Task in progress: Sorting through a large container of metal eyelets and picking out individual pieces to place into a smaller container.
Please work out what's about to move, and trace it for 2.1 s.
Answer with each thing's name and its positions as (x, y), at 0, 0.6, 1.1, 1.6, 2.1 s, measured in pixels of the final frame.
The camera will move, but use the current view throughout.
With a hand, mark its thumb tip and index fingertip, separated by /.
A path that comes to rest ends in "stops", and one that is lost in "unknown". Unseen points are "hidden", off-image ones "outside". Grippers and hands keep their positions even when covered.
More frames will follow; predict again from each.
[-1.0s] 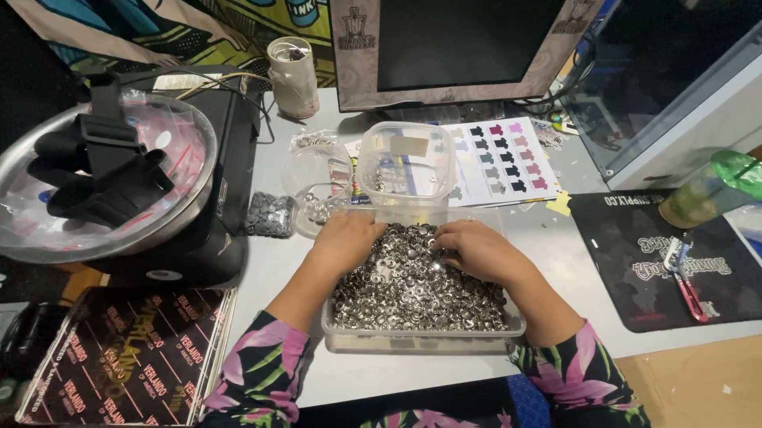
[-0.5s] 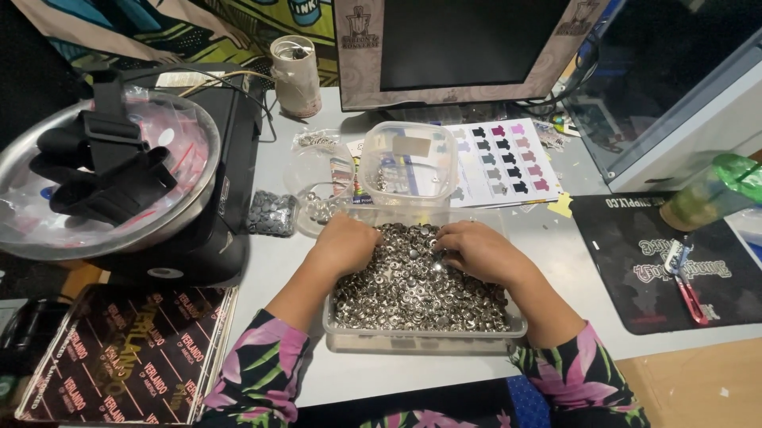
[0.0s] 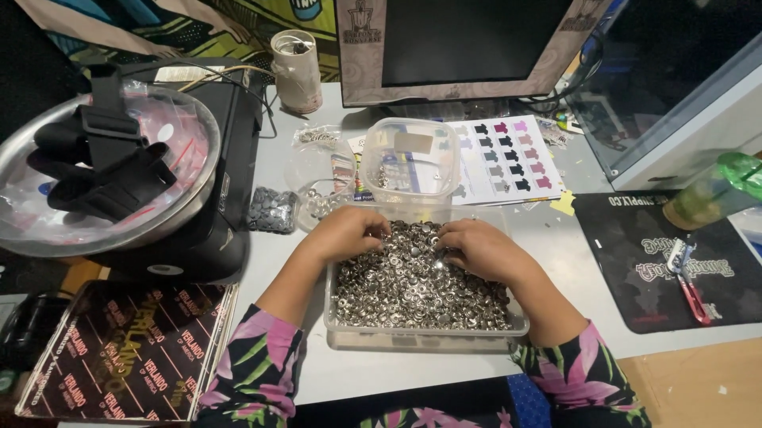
small silver metal eyelet: (385, 235) (348, 178) (307, 179) hidden hidden
left hand: (380, 245)/(389, 236) (341, 182)/(350, 177) (317, 174)/(319, 168) (364, 196)/(369, 192) (401, 273)/(410, 270)

